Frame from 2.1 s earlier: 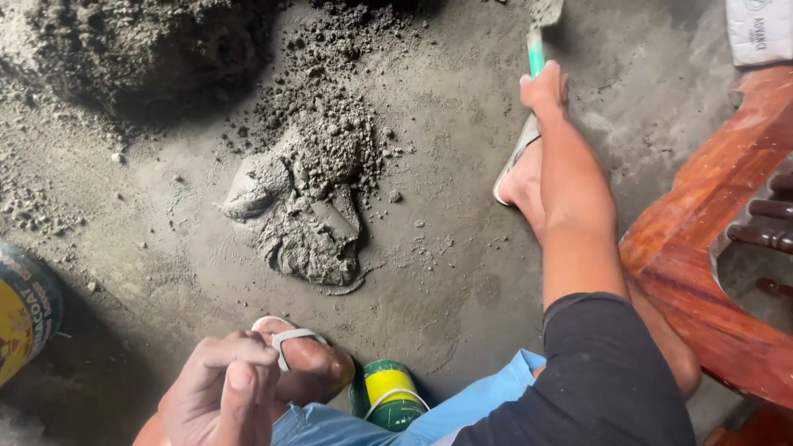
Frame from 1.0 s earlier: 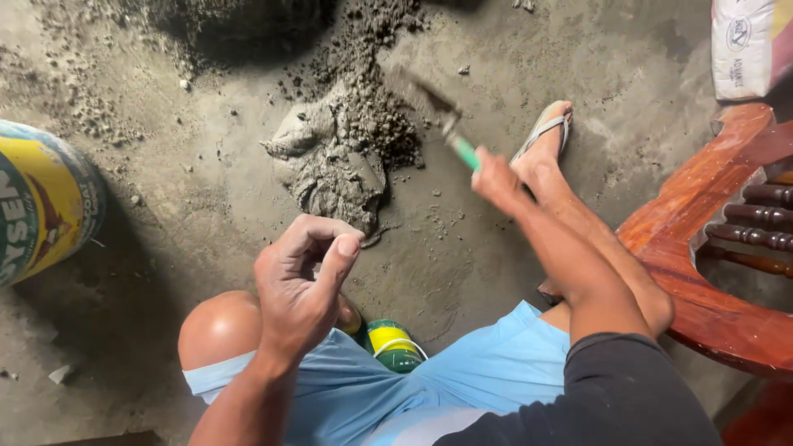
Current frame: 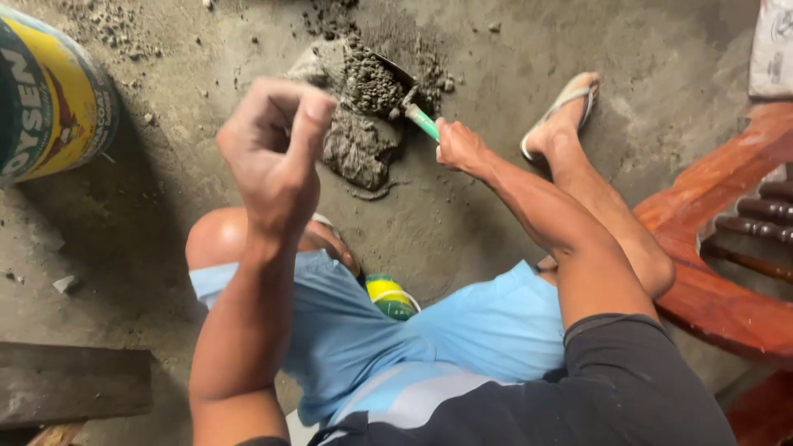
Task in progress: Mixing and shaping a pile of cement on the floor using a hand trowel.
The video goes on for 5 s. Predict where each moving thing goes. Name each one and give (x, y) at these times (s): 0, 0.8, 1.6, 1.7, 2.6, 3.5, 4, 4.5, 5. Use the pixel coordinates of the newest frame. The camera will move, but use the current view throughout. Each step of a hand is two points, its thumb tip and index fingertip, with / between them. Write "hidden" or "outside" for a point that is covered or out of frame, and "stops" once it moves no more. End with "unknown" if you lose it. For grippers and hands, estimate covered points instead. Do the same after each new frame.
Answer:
hand trowel with green handle: (408, 105) (434, 167) (370, 144) (368, 163) (384, 164) (342, 130) (386, 181) (479, 70) (402, 61)
left hand: (322, 100)/(326, 118) (256, 126)/(273, 136) (295, 120)/(289, 161) (295, 126)/(299, 154) (222, 150)/(245, 163) (237, 155)/(262, 163) (218, 164)/(244, 169) (222, 107)/(246, 119) (292, 73)/(305, 91)
right hand: (440, 148)/(443, 138) (441, 189)/(437, 216) (375, 190)/(385, 189) (370, 207)/(379, 207) (392, 182)/(389, 218) (355, 149)/(352, 181) (401, 202)/(408, 229) (478, 76)/(533, 55) (434, 94)/(444, 102)

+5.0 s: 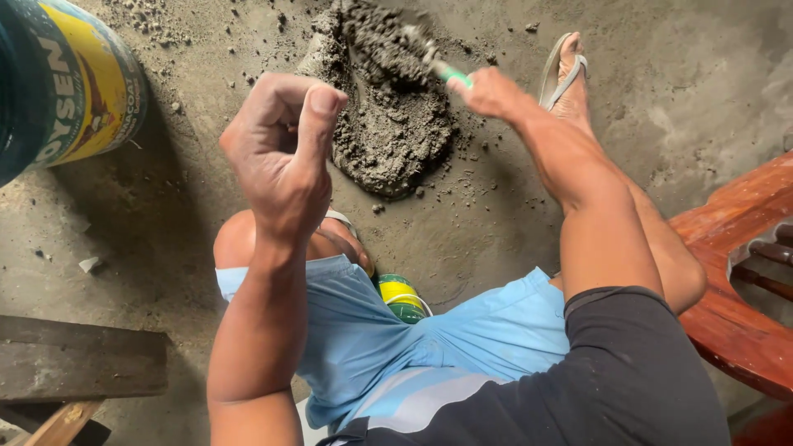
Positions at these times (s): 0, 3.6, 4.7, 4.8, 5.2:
hand trowel with green handle: (430, 59) (378, 208) (449, 178) (477, 167) (468, 153)
left hand: (324, 90)/(335, 108) (259, 177)/(233, 223) (301, 181)/(317, 188) (306, 177)/(323, 183) (325, 165)/(336, 179)
right hand: (461, 95)/(471, 104) (404, 238)/(406, 236) (466, 211)/(463, 229) (482, 196)/(489, 208) (472, 184)/(491, 185)

